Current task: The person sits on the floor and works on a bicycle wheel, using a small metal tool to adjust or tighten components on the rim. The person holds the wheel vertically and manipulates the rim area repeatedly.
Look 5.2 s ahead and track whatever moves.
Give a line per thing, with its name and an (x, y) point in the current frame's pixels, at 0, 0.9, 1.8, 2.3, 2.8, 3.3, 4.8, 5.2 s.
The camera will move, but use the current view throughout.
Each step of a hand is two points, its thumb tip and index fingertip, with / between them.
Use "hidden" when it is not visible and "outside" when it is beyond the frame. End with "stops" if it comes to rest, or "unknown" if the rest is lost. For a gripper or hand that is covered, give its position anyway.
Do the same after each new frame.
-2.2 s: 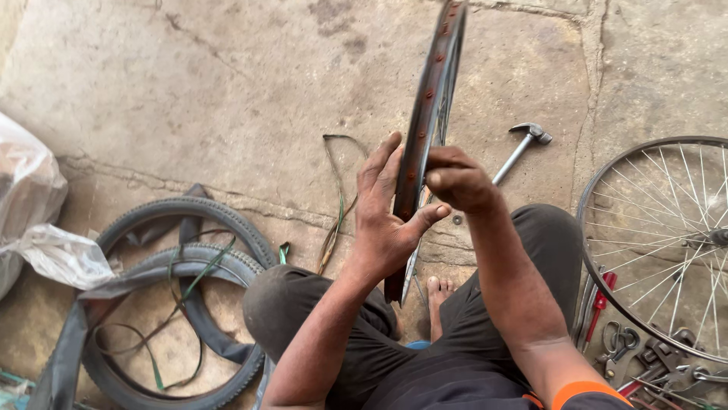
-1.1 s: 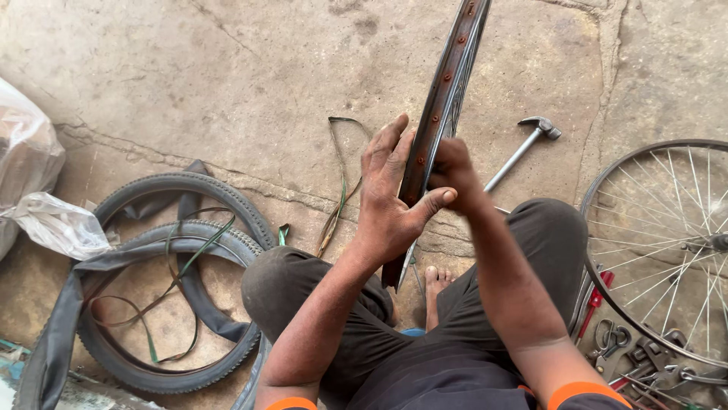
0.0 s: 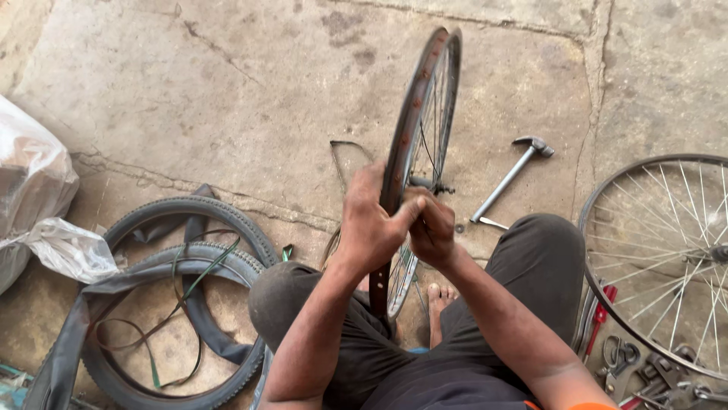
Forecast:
rusty spoked bicycle wheel: (414, 169) (425, 148) (420, 146) (418, 146) (419, 148) (416, 148) (420, 158) (409, 157)
small metal spoke wrench: (419, 187) (423, 176) (414, 189) (408, 196) (413, 189) (418, 183) (405, 209) (403, 202)
left hand: (418, 201)/(397, 162) (426, 203)/(403, 159) (399, 178)/(400, 152) (396, 175)/(398, 150) (402, 175)/(401, 150) (401, 177)/(400, 152) (396, 176)/(397, 162) (390, 172)/(391, 159)
right hand: (406, 204)/(404, 205) (429, 184)/(427, 179) (402, 169)/(394, 183) (398, 196)/(405, 185) (388, 177)/(395, 174) (396, 186)/(403, 172) (384, 224)/(388, 207) (407, 205)/(390, 193)

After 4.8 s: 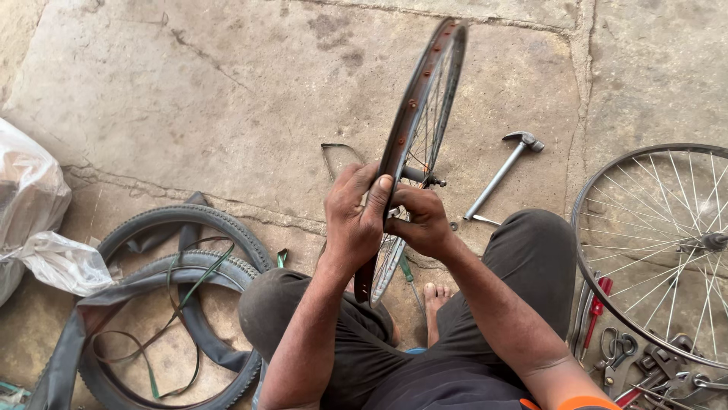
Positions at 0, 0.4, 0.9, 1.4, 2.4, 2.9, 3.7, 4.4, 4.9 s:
rusty spoked bicycle wheel: (409, 159) (399, 159) (397, 161) (389, 157) (404, 154) (417, 160) (403, 163) (409, 160) (398, 152)
small metal spoke wrench: (397, 211) (395, 203) (391, 211) (393, 191) hidden hidden hidden hidden (404, 196)
left hand: (386, 178)/(386, 164) (380, 175)/(381, 162) (371, 174)/(376, 165) (368, 171)/(373, 160) (392, 182)/(391, 154) (398, 187)/(394, 153) (393, 182)/(389, 151) (396, 184)/(392, 152) (387, 176)/(382, 147)
right hand: (377, 226)/(380, 209) (399, 206)/(382, 195) (394, 202)/(386, 198) (406, 198)/(398, 196) (410, 181)/(396, 173) (413, 193)/(396, 186) (400, 187)/(406, 183) (398, 176)/(390, 176) (381, 175)/(394, 183)

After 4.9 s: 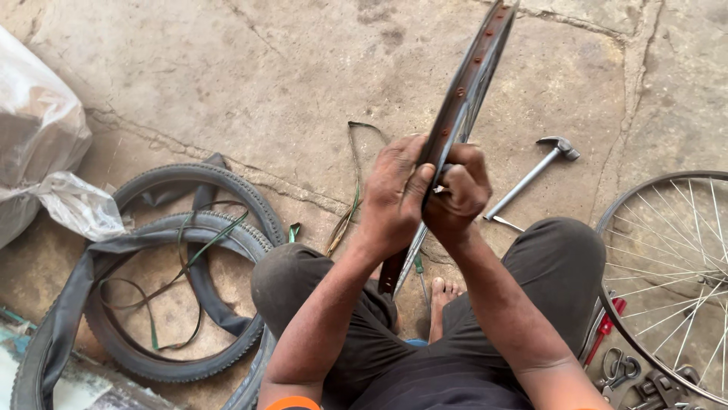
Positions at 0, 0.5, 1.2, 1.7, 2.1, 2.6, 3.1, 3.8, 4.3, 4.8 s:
rusty spoked bicycle wheel: (441, 142) (443, 141) (452, 142) (445, 147) (441, 147) (439, 152) (436, 153) (420, 155) (421, 159) (439, 170)
small metal spoke wrench: (439, 189) (441, 182) hidden hidden (443, 190) hidden hidden hidden (432, 171) (447, 187)
left hand: (426, 167)/(425, 134) (449, 196)/(428, 128) (467, 210)/(440, 134) (470, 214)/(443, 137) (465, 211)/(439, 139) (457, 208)/(435, 143) (456, 186)/(432, 157) (408, 160)/(408, 148) (426, 184)/(413, 147) (457, 205)/(436, 147)
right hand: (418, 164)/(430, 174) (446, 183)/(426, 158) (444, 199)/(427, 176) (424, 174)/(443, 178) (454, 187)/(442, 183) (423, 188)/(421, 190) (453, 182)/(437, 178) (421, 204)/(410, 196) (434, 182)/(432, 167) (444, 186)/(442, 175)

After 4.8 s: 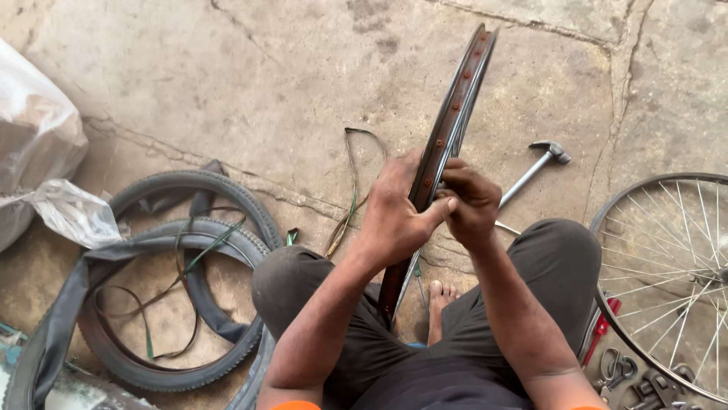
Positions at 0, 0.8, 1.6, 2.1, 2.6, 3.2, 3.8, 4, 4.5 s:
rusty spoked bicycle wheel: (433, 169) (449, 125) (428, 147) (436, 143) (435, 144) (447, 150) (446, 148) (431, 152) (436, 161)
left hand: (451, 202)/(430, 147) (447, 198)/(429, 139) (435, 193)/(413, 137) (459, 199)/(428, 135) (457, 201)/(433, 141) (468, 207)/(436, 142) (472, 207)/(439, 143) (452, 189)/(418, 133) (430, 159)/(430, 141)
right hand: (438, 186)/(436, 175) (433, 184)/(431, 174) (414, 187)/(417, 176) (410, 172)/(420, 168) (434, 179)/(432, 170) (419, 181)/(429, 166) (434, 177)/(447, 176) (426, 176)/(438, 179) (421, 183)/(433, 183)

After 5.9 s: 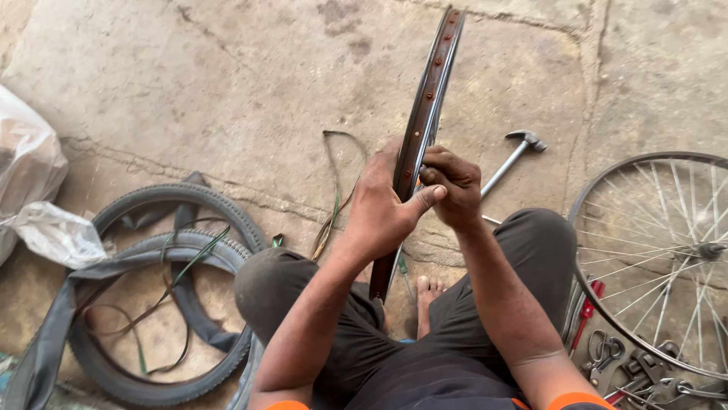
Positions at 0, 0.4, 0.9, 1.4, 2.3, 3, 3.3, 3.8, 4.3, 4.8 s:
rusty spoked bicycle wheel: (415, 150) (410, 146) (415, 136) (413, 138) (421, 138) (431, 147) (434, 147) (443, 148) (438, 148) (423, 146)
small metal spoke wrench: (423, 171) (433, 127) (433, 137) (413, 168) hidden (435, 191) (440, 189) (448, 186) (437, 185) (425, 184)
left hand: (441, 190)/(408, 133) (423, 189)/(399, 131) (430, 195)/(402, 138) (433, 193)/(396, 130) (432, 191)/(403, 130) (457, 208)/(420, 141) (455, 208)/(424, 140) (460, 212)/(430, 142) (456, 214)/(427, 147) (438, 200)/(412, 144)
right hand: (429, 171)/(419, 162) (440, 143)/(434, 138) (430, 147)/(431, 136) (403, 180)/(409, 170) (425, 182)/(414, 167) (428, 198)/(414, 183) (431, 180)/(434, 163) (429, 182)/(439, 163) (434, 187)/(424, 172) (426, 192)/(424, 180)

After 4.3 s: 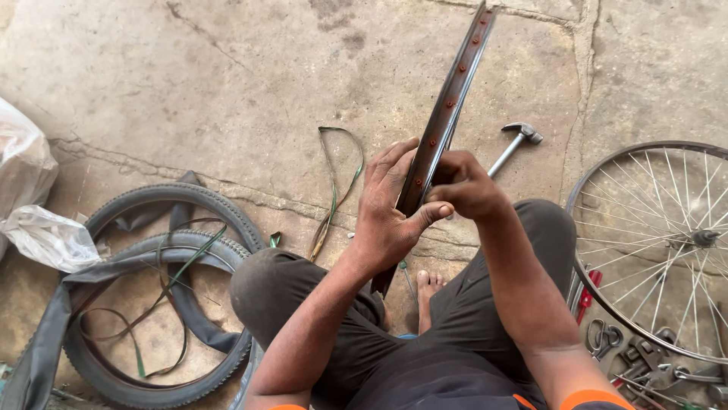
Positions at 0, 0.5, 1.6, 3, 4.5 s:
rusty spoked bicycle wheel: (431, 148) (416, 146) (403, 152) (415, 159) (430, 137)
small metal spoke wrench: (431, 185) (420, 184) hidden (414, 180) (419, 177)
left hand: (450, 213)/(420, 147) (433, 199)/(405, 145) (433, 202)/(391, 134) (431, 203)/(403, 140) (439, 203)/(410, 143)
right hand: (428, 187)/(418, 172) (420, 191)/(419, 180) (407, 169)/(395, 153) (423, 183)/(409, 165) (419, 180)/(413, 174)

